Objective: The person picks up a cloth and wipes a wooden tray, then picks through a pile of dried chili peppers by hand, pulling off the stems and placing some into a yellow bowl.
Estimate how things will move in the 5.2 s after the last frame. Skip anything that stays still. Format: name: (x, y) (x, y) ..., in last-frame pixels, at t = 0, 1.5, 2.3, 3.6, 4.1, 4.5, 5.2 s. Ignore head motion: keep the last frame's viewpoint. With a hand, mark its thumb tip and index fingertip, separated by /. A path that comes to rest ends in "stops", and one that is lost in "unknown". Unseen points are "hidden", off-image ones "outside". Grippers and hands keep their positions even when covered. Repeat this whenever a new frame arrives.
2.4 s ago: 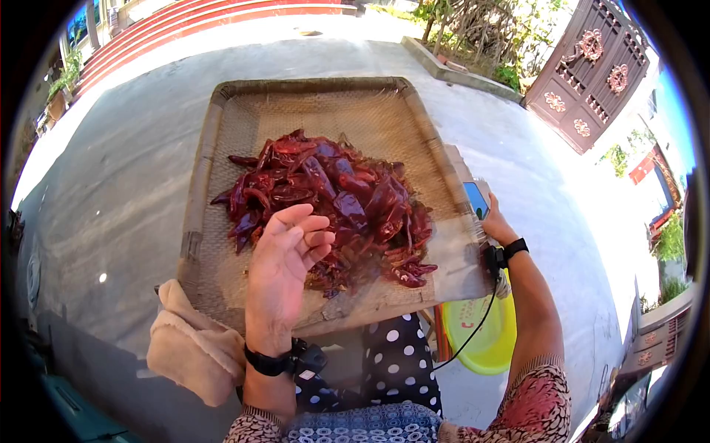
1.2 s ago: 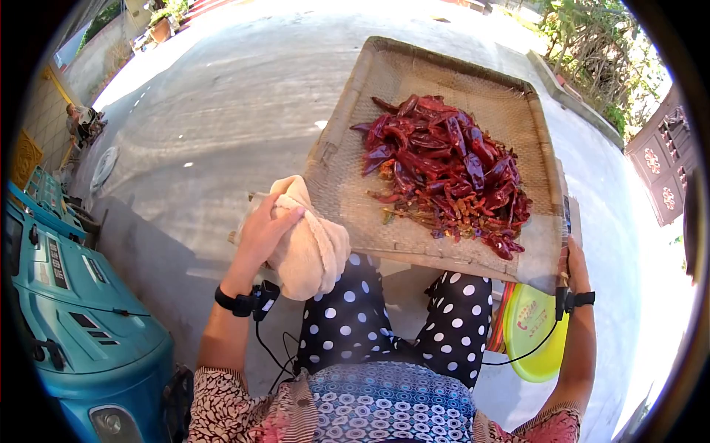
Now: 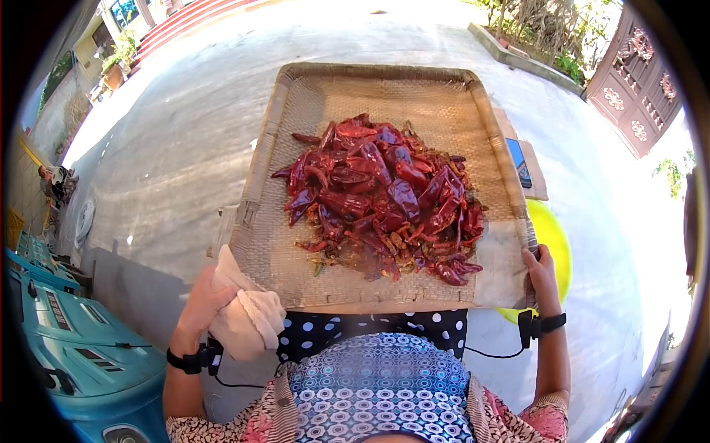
beige cloth: (246, 313) (249, 308) (248, 311) (389, 354) (127, 308) (253, 270) (197, 236)
right hand: (526, 250)/(528, 251) (518, 259)/(526, 245) (377, 272)/(362, 257) (384, 269)/(373, 258) (397, 260)/(385, 248) (406, 260)/(396, 250) (409, 252)/(399, 241)

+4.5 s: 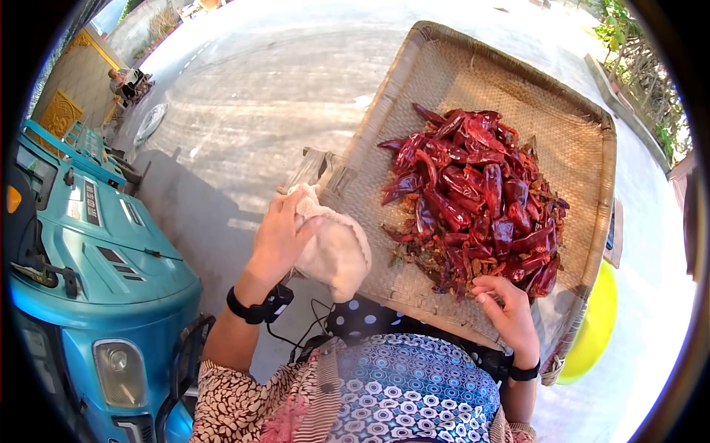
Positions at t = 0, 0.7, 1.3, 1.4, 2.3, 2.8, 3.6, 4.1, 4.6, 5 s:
beige cloth: (331, 246) (274, 179) (270, 105) (285, 117) (317, 184) stops
dried red chili: hidden hidden hidden hidden (521, 215) (494, 247) (603, 295) (598, 319) stops
dried red chili: hidden hidden hidden hidden hidden hidden (544, 201) (564, 244) (627, 281) (643, 299)
left hand: (308, 213)/(298, 194) (242, 142)/(249, 132) (235, 86)/(247, 75) (253, 100)/(260, 89) (492, 248)/(490, 223) (496, 234)/(495, 239) (491, 207)/(486, 184) (480, 224)/(489, 219) (496, 260)/(513, 239) (495, 243)/(509, 220)
right hand: (482, 297)/(478, 283) (488, 291)/(485, 276) (472, 289)/(468, 273) (471, 289)/(467, 273) (528, 234)/(540, 217) (506, 267)/(518, 244) (581, 279)/(577, 262) (493, 268)/(502, 241) (608, 295)/(606, 275) (575, 280)/(572, 263)

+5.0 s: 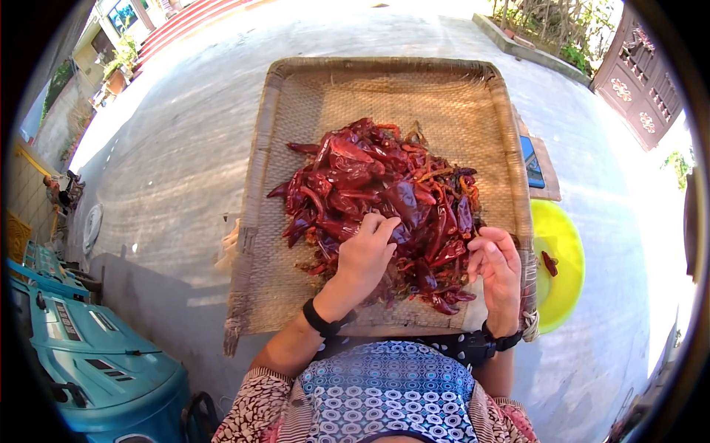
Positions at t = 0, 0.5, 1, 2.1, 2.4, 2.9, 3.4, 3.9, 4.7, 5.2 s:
dried red chili: (346, 229) (396, 252) (441, 242) hidden hidden hidden hidden hidden hidden hidden
dried red chili: hidden hidden hidden (422, 264) (433, 266) (535, 245) hidden hidden hidden hidden
dried red chili: hidden hidden hidden (442, 303) (442, 303) (442, 303) (443, 299) (415, 263) hidden hidden
left hand: (393, 244)/(396, 219) (378, 242)/(381, 237) (387, 251)/(394, 239) (420, 272)/(415, 255) (423, 282)/(424, 273) (427, 302)/(442, 284) (431, 300)/(440, 286) (411, 261)/(417, 255) (365, 189)/(370, 185) (397, 223)/(408, 210)
right hand: (490, 245)/(481, 230) (410, 267)/(409, 251) (451, 261)/(445, 255) (433, 269)/(435, 257) (438, 268)/(439, 260) (542, 254)/(537, 246) (490, 253)/(484, 244) (432, 260)/(428, 256) (359, 325)/(356, 304) (335, 313)/(341, 308)

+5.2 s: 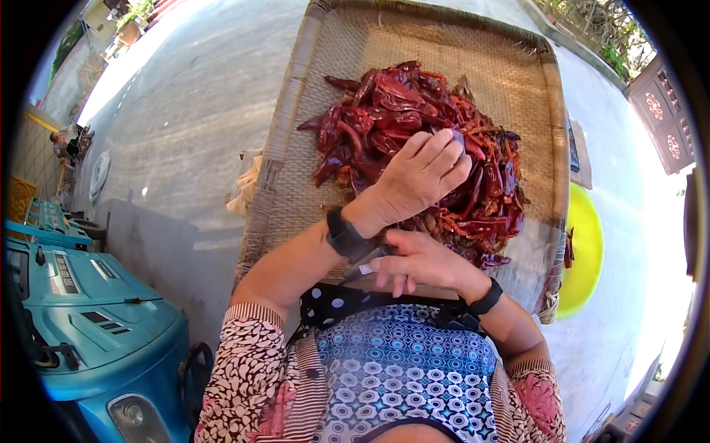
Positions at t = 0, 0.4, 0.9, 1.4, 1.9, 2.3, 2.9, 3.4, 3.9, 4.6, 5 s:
broad dark red chili: (457, 141) (457, 141) (450, 156) (446, 189) (544, 179) hidden hidden hidden hidden hidden hidden
small dried red chili: hidden hidden hidden hidden hidden (419, 170) (446, 212) (583, 204) hidden hidden hidden
dried red chili: hidden hidden hidden hidden hidden hidden (384, 170) (384, 170) (385, 177) (442, 194) (586, 200)
left hand: (450, 170)/(467, 158) (428, 159)/(432, 146) (426, 160)/(422, 144) (434, 176)/(435, 171) (425, 188)/(416, 168) (414, 184)/(411, 173) (434, 202)/(437, 204) (370, 175)/(368, 157) (371, 181)/(371, 172) (408, 191)/(409, 178) (358, 158)/(343, 150)
right hand: (372, 264)/(374, 259) (399, 259)/(402, 260) (460, 171)/(472, 164) (466, 203)/(466, 201) (547, 203)/(538, 200) (573, 217)/(567, 205) (466, 215)/(459, 214) (583, 224)/(576, 210) (526, 204)/(517, 194) (473, 203)/(457, 209) (589, 228)/(584, 214)

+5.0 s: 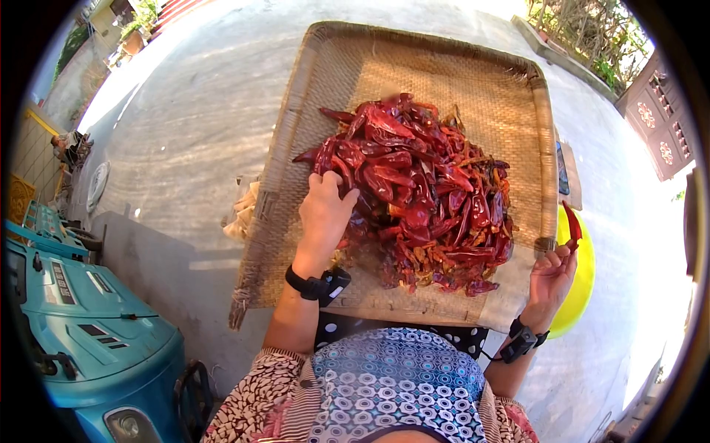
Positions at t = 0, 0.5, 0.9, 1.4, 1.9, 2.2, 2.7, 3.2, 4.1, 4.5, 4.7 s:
dried red chili: (343, 174) (388, 194) (421, 231) (504, 212) hidden hidden hidden hidden hidden hidden hidden
dried red chili: hidden hidden hidden hidden (332, 182) (386, 214) (428, 240) hidden hidden hidden hidden
dried red chili: hidden hidden hidden hidden hidden (326, 162) (326, 162) (326, 157) (436, 240) (461, 241) (550, 221)
left hand: (351, 192)/(336, 184) (364, 200)/(371, 198) (394, 222)/(403, 229) (354, 203)/(348, 186) (334, 190)/(330, 179) (383, 202)/(385, 194) (417, 226)/(422, 221) (338, 178)/(327, 162) (425, 244)/(424, 234) (431, 236)/(431, 220) (425, 234)/(427, 218)
right hand: (576, 251)/(571, 238) (487, 229)/(473, 222) (449, 239)/(437, 238) (523, 238)/(510, 235) (560, 247)/(553, 231) (462, 248)/(455, 237) (438, 256)/(432, 254) (575, 254)/(566, 236) (452, 242)/(448, 226) (483, 236)/(474, 233) (560, 240)/(551, 232)

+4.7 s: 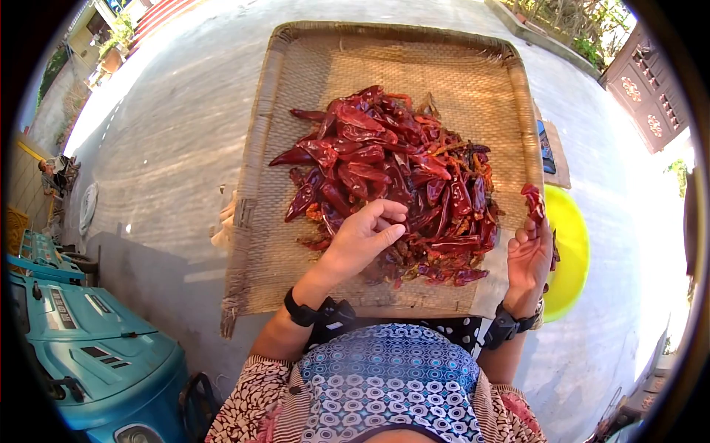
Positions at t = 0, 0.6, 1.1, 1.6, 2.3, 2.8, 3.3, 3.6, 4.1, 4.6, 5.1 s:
dried red chili: (460, 195) (459, 199) (509, 196) hidden hidden hidden hidden hidden hidden hidden hidden
dried red chili: hidden hidden hidden (455, 209) (460, 237) hidden hidden hidden hidden hidden hidden
dried red chili: hidden hidden hidden hidden hidden (460, 245) (457, 238) (445, 247) (547, 204) hidden hidden
dried red chili: hidden hidden hidden hidden (370, 174) (370, 174) (370, 174) (370, 174) (370, 174) (366, 179) (363, 186)
left hand: (402, 228)/(404, 211) (409, 240)/(411, 225) (425, 250)/(430, 233) (435, 243)/(436, 225) (434, 246)/(438, 230) (438, 255)/(444, 238) (434, 247)/(438, 234) (422, 245)/(428, 232) (377, 200)/(358, 183) (367, 196)/(346, 181) (351, 187)/(339, 177)
right hand: (547, 222)/(538, 214) (464, 212)/(473, 203) (515, 214)/(513, 211) (518, 217)/(510, 208) (494, 228)/(486, 224) (539, 229)/(534, 222) (477, 241)/(472, 231) (463, 246)/(456, 241) (558, 233)/(549, 224) (530, 224)/(524, 213) (481, 220)/(472, 214)

